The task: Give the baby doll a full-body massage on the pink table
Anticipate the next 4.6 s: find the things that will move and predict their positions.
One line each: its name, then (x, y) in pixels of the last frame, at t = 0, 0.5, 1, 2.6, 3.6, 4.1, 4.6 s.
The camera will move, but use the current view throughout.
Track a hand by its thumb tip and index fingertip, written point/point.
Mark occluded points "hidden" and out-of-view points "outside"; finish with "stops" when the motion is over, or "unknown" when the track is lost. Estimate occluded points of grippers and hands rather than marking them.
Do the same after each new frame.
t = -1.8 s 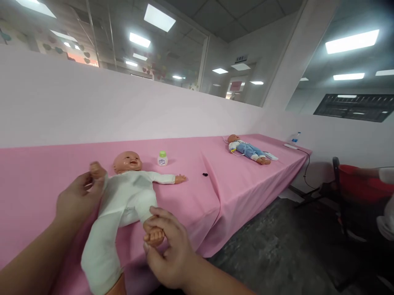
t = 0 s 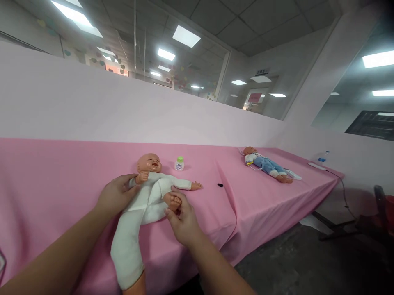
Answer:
left hand: (140, 184)/(139, 176) (110, 176)/(110, 178) (121, 177)/(120, 179) (130, 184)/(132, 179) (95, 184)/(75, 178) (114, 183)/(102, 171) (147, 191)/(141, 180)
right hand: (167, 213)/(169, 195) (181, 249)/(180, 227) (173, 253)/(173, 234) (171, 235)/(174, 217) unknown

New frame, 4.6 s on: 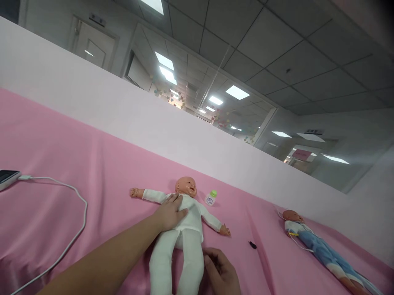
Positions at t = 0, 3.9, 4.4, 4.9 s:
baby doll in white outfit: (184, 216) (183, 200) (184, 203) (184, 205)
left hand: (187, 210)/(181, 196) (183, 196)/(184, 191) (175, 224)/(185, 195) (169, 228)/(183, 205)
right hand: (205, 255)/(203, 256) (186, 232)/(193, 234) (176, 233)/(176, 238) (178, 240)/(193, 244)

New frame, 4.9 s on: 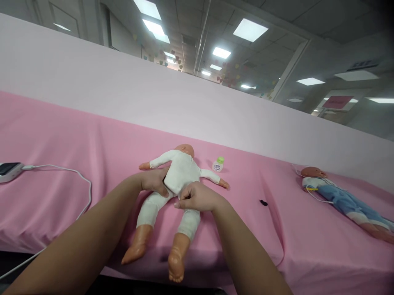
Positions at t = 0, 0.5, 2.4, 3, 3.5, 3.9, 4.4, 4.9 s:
baby doll in white outfit: (182, 175) (182, 172) (181, 178) (180, 179) (180, 181) (179, 185) stops
left hand: (168, 197)/(183, 175) (178, 181)/(178, 159) (185, 178)/(179, 187) (180, 177)/(179, 181) (181, 179)/(179, 184) (182, 171)/(173, 181) (182, 177)/(183, 177) (182, 178)/(184, 167)
right hand: (176, 207)/(191, 209) (195, 173)/(192, 175) (187, 182)/(184, 186) (186, 180)/(181, 177) (185, 181)/(182, 174) (186, 177)/(185, 183) (187, 178)/(181, 177) (190, 174)/(185, 169)

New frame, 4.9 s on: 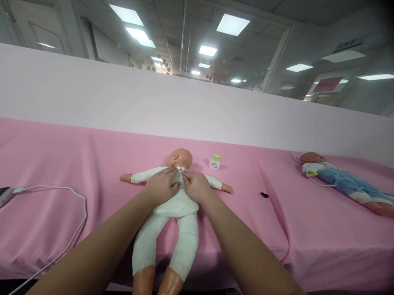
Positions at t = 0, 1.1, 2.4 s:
left hand: (178, 182)/(180, 170) (167, 171)/(169, 170) (172, 176)/(172, 169)
right hand: (185, 177)/(181, 172) (192, 175)/(188, 176) (200, 171)/(201, 178)

